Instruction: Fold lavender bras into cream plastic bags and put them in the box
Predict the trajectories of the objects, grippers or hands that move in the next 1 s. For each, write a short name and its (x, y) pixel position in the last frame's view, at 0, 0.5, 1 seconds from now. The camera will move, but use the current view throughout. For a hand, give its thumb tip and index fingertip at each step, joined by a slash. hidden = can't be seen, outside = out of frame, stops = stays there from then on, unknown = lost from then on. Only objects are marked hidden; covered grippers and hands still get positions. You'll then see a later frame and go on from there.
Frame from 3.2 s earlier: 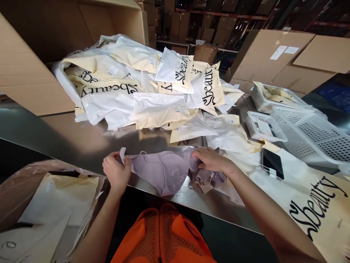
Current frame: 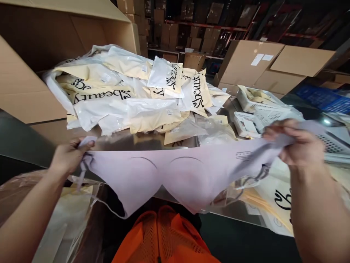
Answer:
lavender bra: (163, 174) (166, 167) (167, 167)
left hand: (95, 142)/(91, 142) (107, 151)/(95, 152) unknown
right hand: (281, 126)/(292, 135) (242, 138)/(244, 140) (233, 125)/(230, 133)

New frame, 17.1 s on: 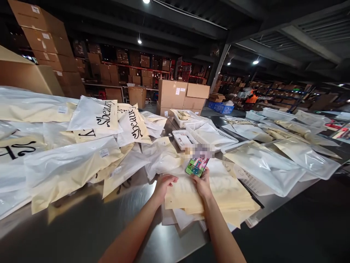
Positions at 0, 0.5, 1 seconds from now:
black smartphone: hidden (192, 166) (189, 173)
left hand: (174, 177)/(176, 180) (177, 173)/(177, 172) (180, 171)/(182, 169)

